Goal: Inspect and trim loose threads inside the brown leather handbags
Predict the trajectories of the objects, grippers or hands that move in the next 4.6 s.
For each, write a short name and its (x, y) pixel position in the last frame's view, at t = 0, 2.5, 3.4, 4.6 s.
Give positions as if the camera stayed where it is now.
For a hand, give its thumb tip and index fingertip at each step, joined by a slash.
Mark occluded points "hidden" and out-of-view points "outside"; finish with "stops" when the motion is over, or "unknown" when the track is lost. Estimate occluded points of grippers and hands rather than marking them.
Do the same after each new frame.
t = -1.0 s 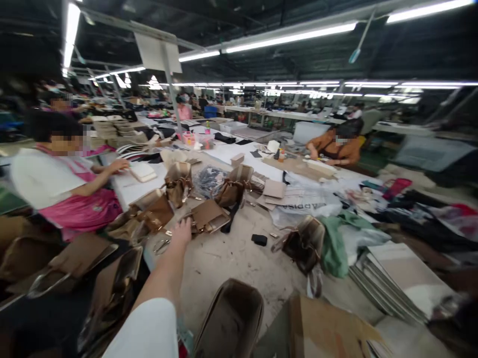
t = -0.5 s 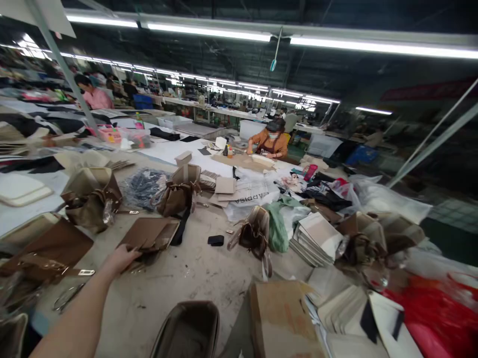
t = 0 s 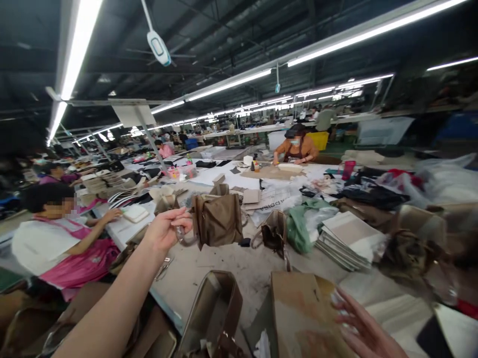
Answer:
brown leather handbag: (218, 220) outside (336, 344) (327, 336)
left hand: (187, 212)/(180, 213) outside/(286, 325) (285, 352)/(293, 317) (285, 338)/(301, 314)
right hand: (348, 323)/(342, 285) outside outside unknown

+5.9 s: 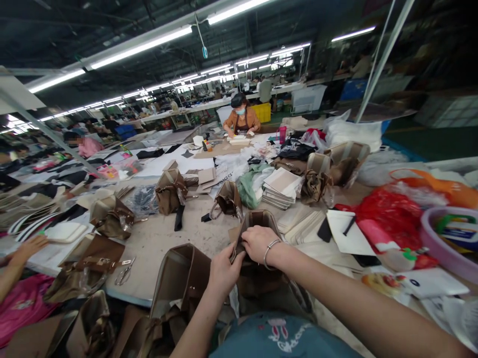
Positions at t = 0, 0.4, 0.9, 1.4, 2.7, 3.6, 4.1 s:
left hand: (241, 254)/(239, 241) (238, 250)/(241, 240) (236, 248)/(239, 240) (233, 248)/(236, 243) (232, 248)/(236, 241) (234, 244)/(237, 240) (234, 244)/(236, 241)
right hand: (245, 241)/(246, 242) (252, 229)/(253, 230) (261, 253)/(252, 245) (269, 234)/(263, 223) unknown

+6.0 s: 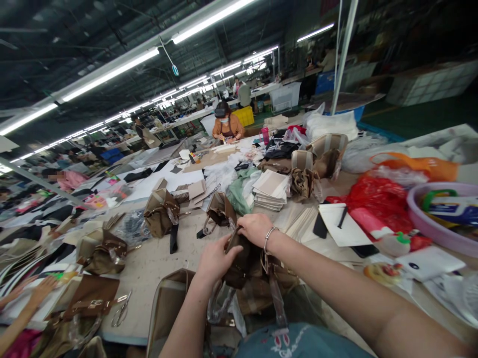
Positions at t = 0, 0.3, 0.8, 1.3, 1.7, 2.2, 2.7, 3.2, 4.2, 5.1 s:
brown leather handbag: (251, 264) (252, 262) (252, 261) (254, 264) (251, 258) (248, 259) (246, 260) (245, 249) (260, 282) (256, 277)
left hand: (238, 247)/(234, 238) (236, 235)/(235, 241) (237, 235)/(237, 241) (243, 235)/(240, 228) (239, 229)/(240, 233) (240, 229)/(240, 233) (238, 227)/(236, 232) (218, 232)/(219, 240) (250, 267)/(247, 258) (249, 274)/(255, 266)
right hand: (239, 231)/(241, 228) (243, 232)/(240, 222) (246, 224)/(245, 221) (245, 223)/(248, 225) (246, 225)/(245, 225) (261, 262)/(263, 228) (265, 271)/(264, 245) unknown

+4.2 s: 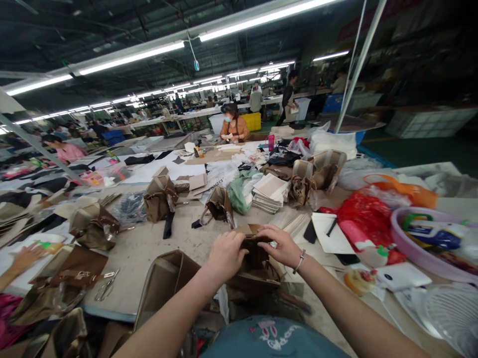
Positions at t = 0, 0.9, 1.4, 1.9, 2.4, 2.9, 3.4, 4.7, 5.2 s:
left hand: (246, 251)/(245, 244) (245, 257)/(250, 251) (247, 259)/(252, 247) (251, 256)/(254, 249) (248, 250)/(248, 254) (243, 239)/(241, 243) (247, 241)/(245, 245) (242, 241)/(238, 246) (232, 237)/(230, 243)
right hand: (262, 243)/(258, 238) (266, 248)/(254, 246) (262, 253)/(255, 249) (260, 253)/(257, 249) (260, 251)/(255, 236) (258, 243)/(253, 239) (258, 248)/(254, 233) (247, 240)/(250, 244) (250, 239)/(255, 246)

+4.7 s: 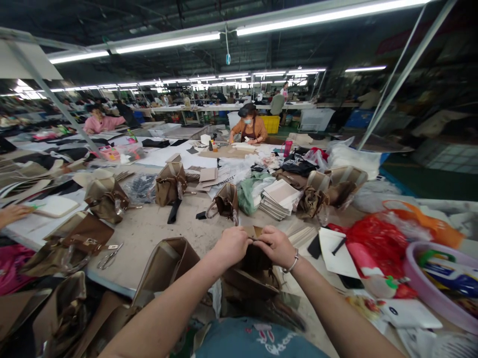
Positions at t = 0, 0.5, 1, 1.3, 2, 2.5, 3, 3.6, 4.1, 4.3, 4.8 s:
brown leather handbag: (252, 268) (250, 268) (247, 269) (248, 268) (248, 268) (246, 259) (247, 259) (248, 261) (248, 257) (247, 262) (253, 264)
left hand: (250, 242)/(245, 246) (240, 236)/(237, 241) (239, 235)/(236, 239) (238, 234)/(235, 238) (244, 251)/(234, 237) (222, 236)/(236, 219) (241, 235)/(243, 230) (241, 231)/(240, 231) (221, 240)/(231, 227) (220, 236)/(232, 225) (235, 234)/(238, 227)
right hand: (255, 242)/(257, 246) (259, 242)/(262, 249) (255, 247)/(263, 250) (247, 240)/(249, 238) (248, 234)/(254, 241) (255, 235)/(261, 241) (258, 237)/(265, 244) (245, 237)/(245, 231) (246, 232)/(252, 236) stops

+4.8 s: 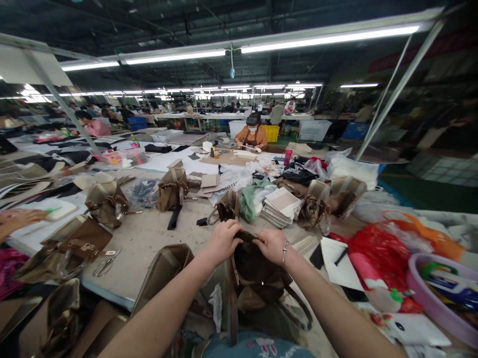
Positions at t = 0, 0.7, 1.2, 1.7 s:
left hand: (240, 241)/(243, 234) (242, 236)/(242, 238) stops
right hand: (255, 240)/(259, 244) (256, 239)/(261, 243) (255, 238)/(260, 241) (248, 235)/(250, 236)

